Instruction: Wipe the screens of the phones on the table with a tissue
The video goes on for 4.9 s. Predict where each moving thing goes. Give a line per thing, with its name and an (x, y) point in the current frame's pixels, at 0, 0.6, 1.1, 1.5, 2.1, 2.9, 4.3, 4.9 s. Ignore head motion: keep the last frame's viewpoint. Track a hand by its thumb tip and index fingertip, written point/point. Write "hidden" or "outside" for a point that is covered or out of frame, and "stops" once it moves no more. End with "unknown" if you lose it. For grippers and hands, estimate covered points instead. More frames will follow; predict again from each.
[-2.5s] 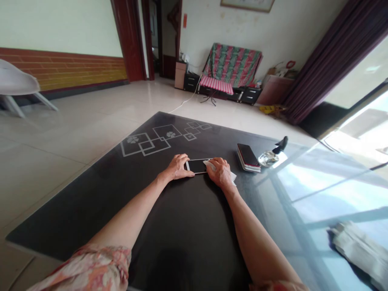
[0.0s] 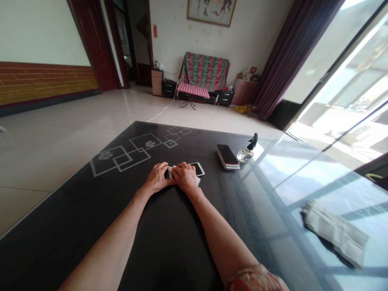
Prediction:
white tissue: (193, 179) (210, 177) (195, 180) (211, 181) (198, 183) (195, 185) (207, 179) (208, 176)
right hand: (173, 170)/(173, 171) (196, 163)/(196, 166) (178, 169)/(177, 171) (197, 166)/(196, 168) (183, 172)/(183, 174) (174, 178)/(173, 178) (192, 172)/(191, 170) (194, 167)/(190, 166)

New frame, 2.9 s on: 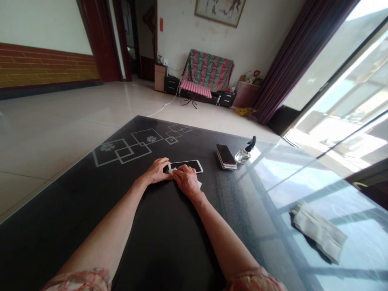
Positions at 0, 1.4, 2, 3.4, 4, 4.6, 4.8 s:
white tissue: (193, 182) (205, 177) (206, 174) (192, 174) (194, 175) (198, 174) (199, 175)
right hand: (174, 173)/(173, 174) (192, 169)/(191, 167) (193, 164)/(189, 163) (180, 174)/(170, 173) (181, 175)/(169, 175) (192, 175)/(182, 176) (192, 175)/(182, 176)

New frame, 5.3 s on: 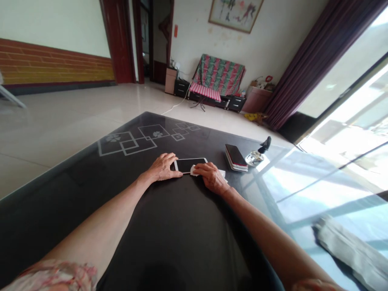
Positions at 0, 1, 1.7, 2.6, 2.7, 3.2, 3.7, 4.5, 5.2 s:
white tissue: (209, 172) (221, 171) (213, 174) (221, 171) (221, 171) (221, 163) (219, 164) (204, 160) (196, 164)
left hand: (182, 174)/(179, 159) (182, 173)/(180, 160) (182, 173)/(179, 159) (182, 172)/(180, 159) (182, 172)/(180, 159) (182, 172)/(180, 159) (179, 172)/(179, 160) (168, 161)/(171, 152) (183, 176)/(183, 161)
right hand: (202, 172)/(192, 173) (215, 173)/(205, 171) (202, 173)/(195, 174) (214, 170)/(205, 168) (215, 169)/(205, 167) (211, 161)/(201, 161) (210, 161)/(202, 159) (210, 162)/(201, 160) (203, 165)/(193, 163)

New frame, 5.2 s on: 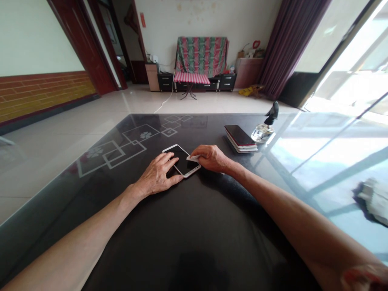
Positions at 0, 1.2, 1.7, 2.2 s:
white tissue: (193, 158) (211, 170) (211, 171) (214, 169)
right hand: (202, 158)/(190, 158) (191, 174)/(186, 174) (191, 174)/(188, 176) (193, 172)/(191, 174)

